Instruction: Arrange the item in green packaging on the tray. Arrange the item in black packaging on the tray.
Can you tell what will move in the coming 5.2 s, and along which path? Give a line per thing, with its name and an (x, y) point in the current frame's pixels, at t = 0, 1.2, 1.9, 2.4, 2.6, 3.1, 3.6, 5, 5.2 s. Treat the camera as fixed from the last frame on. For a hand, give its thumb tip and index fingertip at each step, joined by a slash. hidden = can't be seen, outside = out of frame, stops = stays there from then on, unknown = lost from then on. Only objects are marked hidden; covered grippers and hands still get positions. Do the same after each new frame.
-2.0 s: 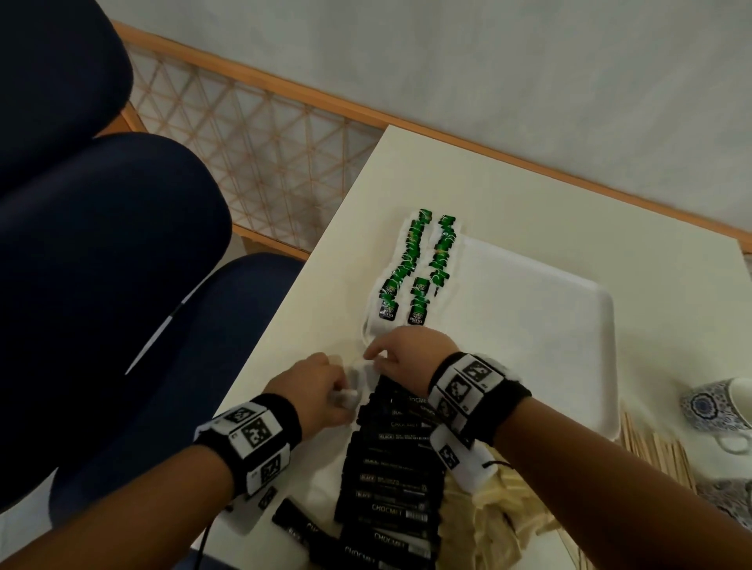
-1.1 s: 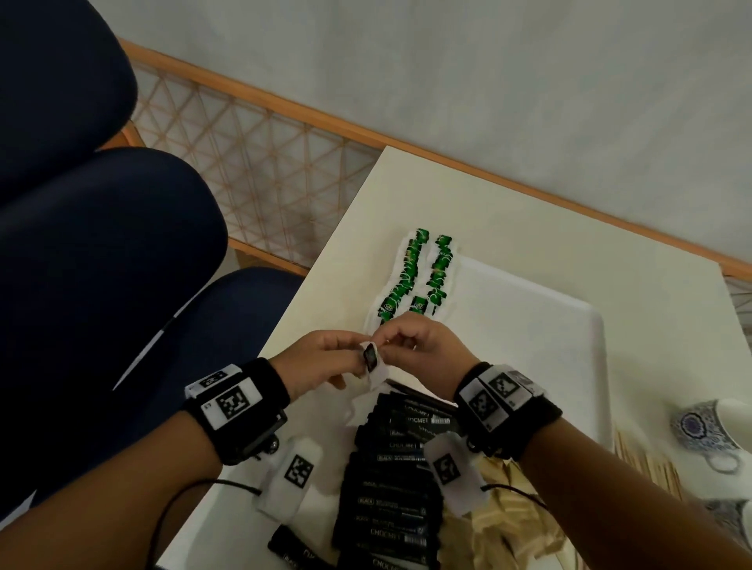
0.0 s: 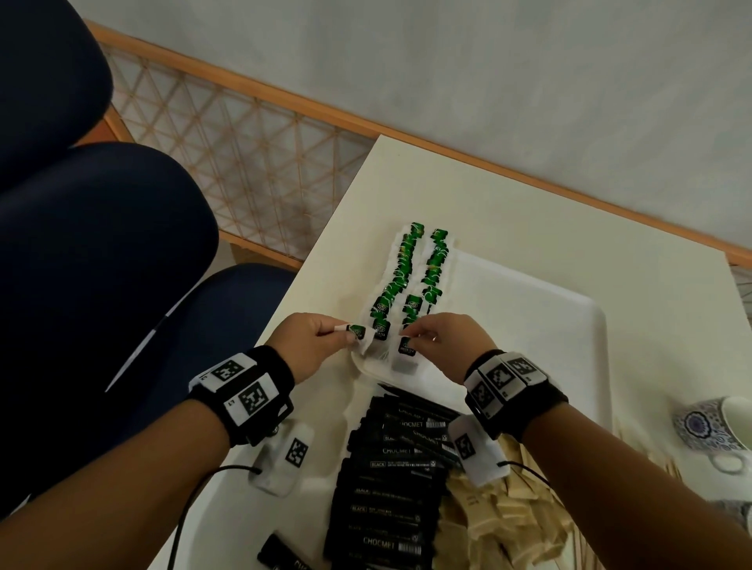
white sachet with green label: (356, 334) (375, 335) (381, 334) (376, 336) stops
left hand: (352, 331)/(361, 339) (372, 353)/(360, 312) (383, 344)/(366, 280) (380, 341)/(361, 283) (381, 361)/(356, 291) (395, 326)/(379, 265) (390, 301)/(379, 252) outside/(344, 554) (353, 567)/(361, 527)
right hand: (412, 335)/(400, 333) (414, 373)/(428, 338) (412, 356)/(422, 330) (419, 351)/(442, 310) (408, 361)/(440, 313) (419, 335)/(445, 285) (431, 312)/(458, 265) (423, 534)/(406, 505) outside/(397, 550)

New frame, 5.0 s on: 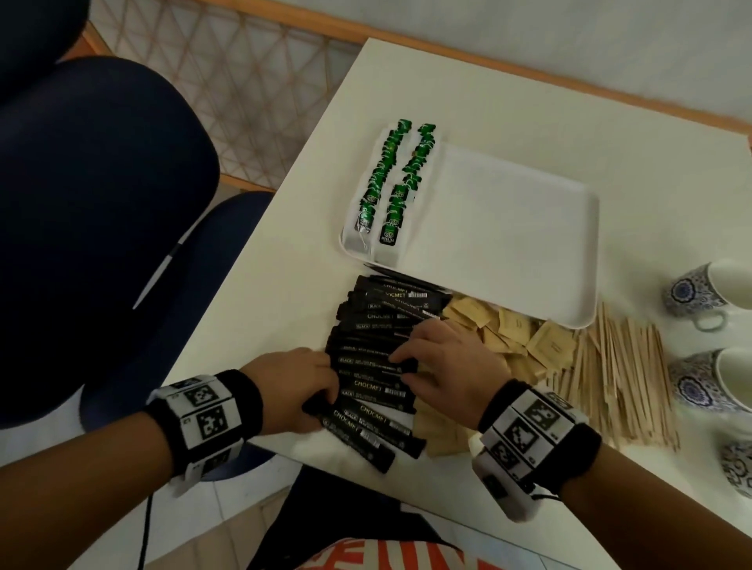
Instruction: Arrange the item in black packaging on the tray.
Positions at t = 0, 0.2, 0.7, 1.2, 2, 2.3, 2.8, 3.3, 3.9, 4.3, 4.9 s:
pile of black coffee sticks: (374, 400) (375, 395) (364, 365) (380, 366) (383, 371) (383, 370) (389, 375) (378, 352) stops
bunch of black coffee sticks: (385, 311) (385, 311) (385, 311) (390, 302) (378, 308) (378, 306) (386, 283) (411, 223) (389, 201) (390, 201) (399, 183)
black coffee stick: hidden hidden hidden hidden hidden hidden hidden hidden (451, 166) (458, 165) (469, 150)
left hand: (328, 421)/(335, 398) (342, 404)/(350, 379) (318, 380)/(344, 357) (337, 351)/(362, 339) (365, 370)/(350, 334) (364, 357)/(353, 331) (368, 357)/(356, 347) (452, 206)/(458, 196) (418, 160)/(424, 161) (424, 167)/(428, 169) (427, 143)/(428, 144)
right hand: (399, 372)/(386, 353) (373, 414)/(378, 387) (373, 403)/(379, 383) (413, 295)/(406, 283) (381, 342)/(387, 283) (381, 337)/(390, 288) (394, 299)/(390, 262) (405, 246)/(394, 226) (453, 193)/(446, 191) (476, 184)/(465, 181) (488, 153)/(483, 157)

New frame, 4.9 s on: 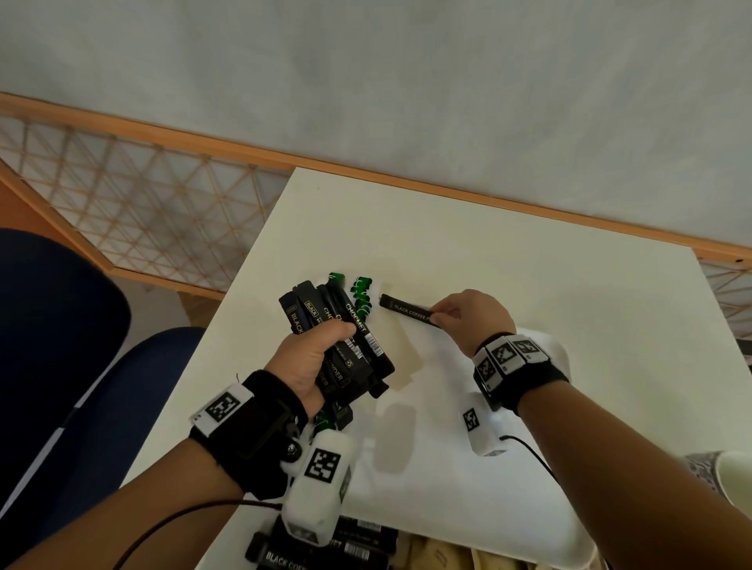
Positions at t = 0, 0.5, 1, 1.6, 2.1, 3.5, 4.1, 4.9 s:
bunch of black coffee sticks: (336, 346) (344, 343) (352, 346) (352, 348) (346, 352) (354, 349) (360, 355) (352, 353)
black coffee stick: hidden hidden (387, 332) (413, 340) (398, 336) (413, 319) stops
black coffee stick: hidden hidden hidden hidden hidden hidden (392, 337) (425, 328)
left hand: (358, 330)/(359, 329) (364, 328)/(366, 327) (381, 329)/(386, 328) (377, 319)/(380, 324) (368, 330)/(375, 330) (374, 333)/(379, 335) (382, 323)/(388, 331) (370, 327)/(366, 320)
right hand: (435, 309)/(430, 310) (428, 302)/(425, 301) (386, 334)/(383, 326) (415, 346)/(407, 341) (419, 344)/(407, 342) (431, 317)/(434, 312) (392, 343)/(388, 330) (440, 327)/(430, 325)

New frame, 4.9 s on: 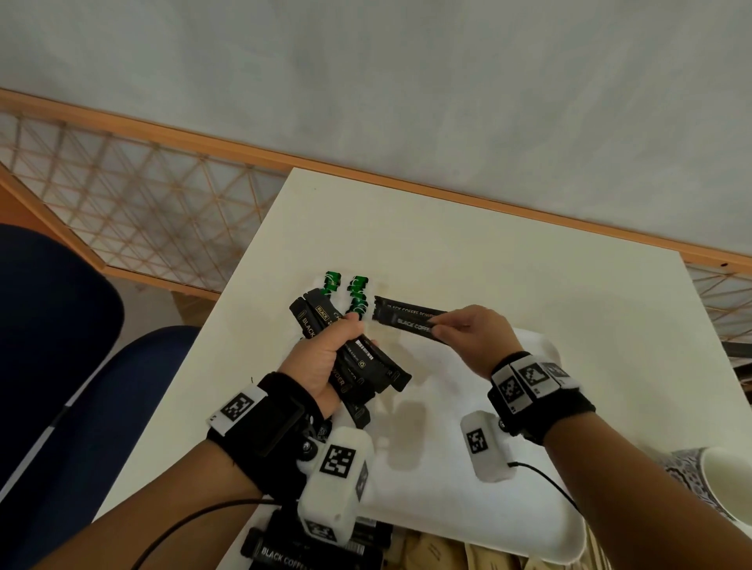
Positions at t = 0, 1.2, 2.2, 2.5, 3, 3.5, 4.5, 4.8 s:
bunch of black coffee sticks: (348, 350) (339, 351) (341, 351) (341, 349) (346, 352) (346, 355) (332, 349) (338, 351)
black coffee stick: hidden (386, 344) (408, 336) stops
black coffee stick: hidden hidden hidden hidden hidden (381, 338) (405, 343) (408, 340)
left hand: (366, 325)/(362, 318) (371, 330)/(373, 328) (362, 330)/(364, 326) (361, 332)/(361, 331) (367, 334)/(366, 334) (372, 335)/(373, 329) (354, 323)/(354, 332) (361, 325)/(362, 333)
right hand: (435, 326)/(425, 324) (388, 318)/(387, 327) (435, 333)/(428, 332) (428, 332)/(426, 333) (455, 336)/(458, 307) (429, 314)/(431, 297) (414, 337)/(405, 332) (417, 333)/(410, 328)

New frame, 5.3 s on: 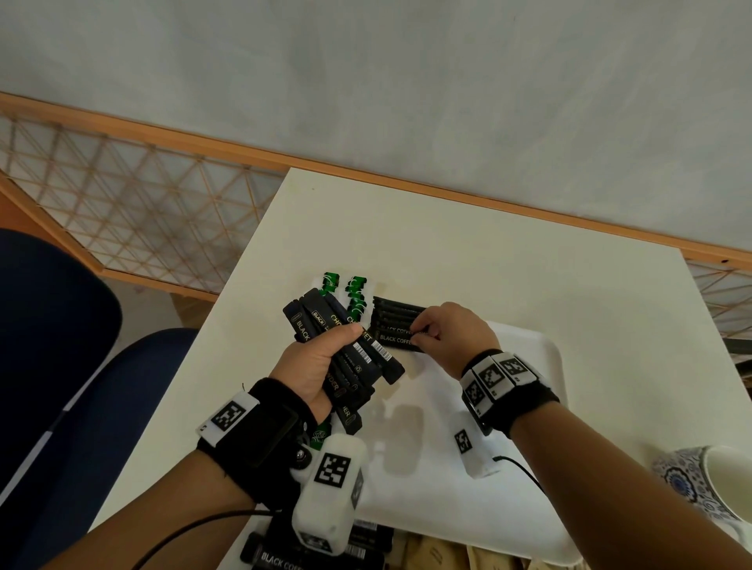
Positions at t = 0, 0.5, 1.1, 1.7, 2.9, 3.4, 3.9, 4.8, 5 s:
bunch of black coffee sticks: (342, 355) (347, 361) (340, 364) (338, 363) (351, 370) (344, 367) (349, 370) (355, 376) (356, 375)
black coffee stick: hidden (389, 341) (380, 337) (405, 353) hidden (405, 350) stops
black coffee stick: hidden hidden hidden hidden (377, 339) (407, 366) (407, 360) hidden hidden
black coffee stick: hidden hidden hidden hidden hidden hidden (371, 351) (389, 348) (400, 352)
left hand: (363, 329)/(366, 333) (379, 335)/(381, 333) (363, 339)/(368, 343) (359, 326)/(357, 338) (371, 338)/(379, 340) (349, 330)/(353, 321) (362, 340)/(369, 340) (373, 344)/(381, 343) (375, 339)/(376, 330)
right hand: (414, 333)/(410, 328) (394, 328)/(384, 336) (393, 350)/(388, 338) (419, 348)/(410, 343) (390, 351)/(377, 332) (427, 358)/(416, 352) (415, 348)/(408, 346) (407, 356)/(397, 336) (415, 355)/(406, 347)

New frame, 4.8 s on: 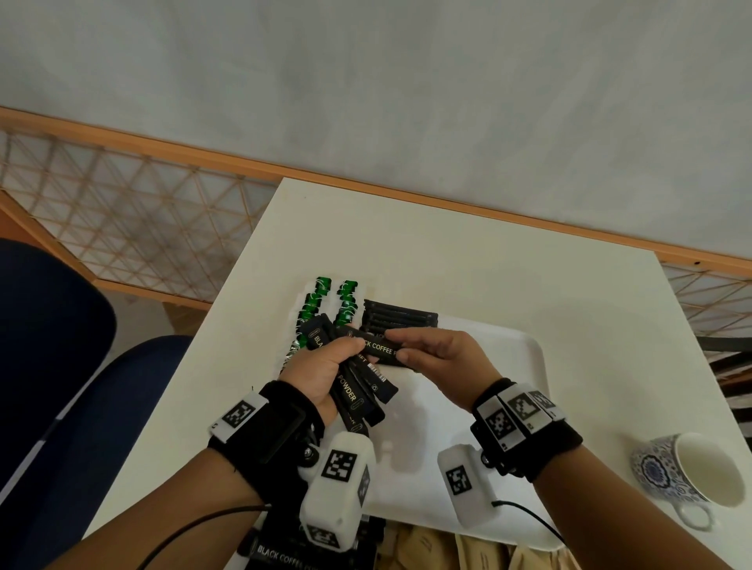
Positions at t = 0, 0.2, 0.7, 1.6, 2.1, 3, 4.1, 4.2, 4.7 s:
bunch of black coffee sticks: (347, 374) (348, 373) (333, 364) (349, 369) (338, 373) (331, 359) (323, 363) (320, 360) (311, 358)
black coffee stick: (378, 347) (389, 350) (395, 370) (391, 368) stops
black coffee stick: hidden hidden hidden (377, 344) (385, 354) (392, 376) stops
black coffee stick: hidden hidden hidden hidden hidden hidden (401, 375) (399, 386) (388, 384)
left hand: (364, 343)/(371, 342) (365, 338)/(366, 330) (330, 331)/(340, 315) (361, 339)/(365, 338) (360, 336)/(352, 335) (340, 330)/(347, 316) (320, 331)/(330, 317) (318, 329)/(326, 316) (321, 323)/(324, 315)
right hand: (396, 353)/(386, 334) (404, 353)/(395, 345) (405, 364)/(399, 358) (386, 350)/(377, 352) (391, 365)/(389, 355) (401, 369)/(395, 364) (426, 367)/(413, 361) (423, 380)/(412, 375) (401, 372)/(397, 368)

